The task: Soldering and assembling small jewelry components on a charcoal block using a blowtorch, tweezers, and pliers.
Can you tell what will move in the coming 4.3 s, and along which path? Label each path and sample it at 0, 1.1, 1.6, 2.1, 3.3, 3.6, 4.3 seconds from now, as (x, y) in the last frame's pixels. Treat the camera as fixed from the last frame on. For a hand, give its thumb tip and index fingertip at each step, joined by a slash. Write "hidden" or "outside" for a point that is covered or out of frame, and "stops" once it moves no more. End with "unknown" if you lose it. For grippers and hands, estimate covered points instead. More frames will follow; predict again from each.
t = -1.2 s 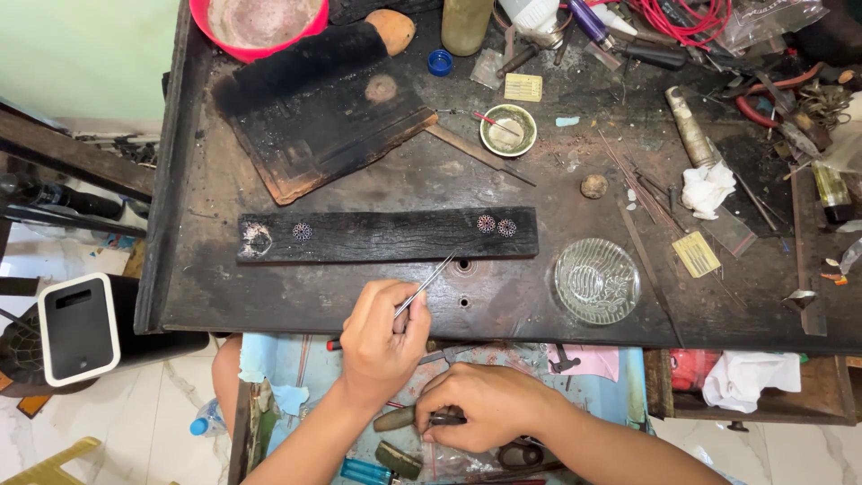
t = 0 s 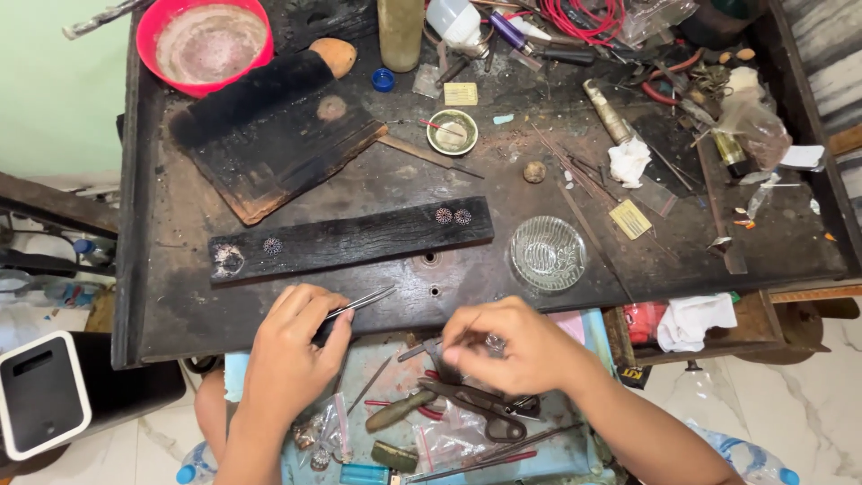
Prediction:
metal tweezers: (358, 303) (409, 282) (430, 249) (440, 244) (423, 280) (348, 308) (322, 324)
small beaded flower jewelry piece: (462, 217) (461, 217) (476, 207) hidden (522, 217) stops
small beaded flower jewelry piece: (443, 216) (443, 216) (443, 216) (451, 219) (508, 220) stops
small dark metal hand tool: (444, 361) (494, 228) (504, 216) (541, 211) (610, 262) (458, 325) (460, 313)
left hand: (347, 313)/(346, 309) (408, 294)/(403, 289) (425, 268)/(420, 263) (431, 263)/(429, 259) (417, 289)/(418, 284) (328, 315)/(330, 313) (288, 327)/(285, 320)
right hand: (449, 353)/(449, 360) (469, 221)/(471, 222) (483, 216)/(492, 217) (520, 216)/(528, 210) (570, 240)/(586, 250) (427, 312)/(422, 312) (436, 300)/(430, 293)

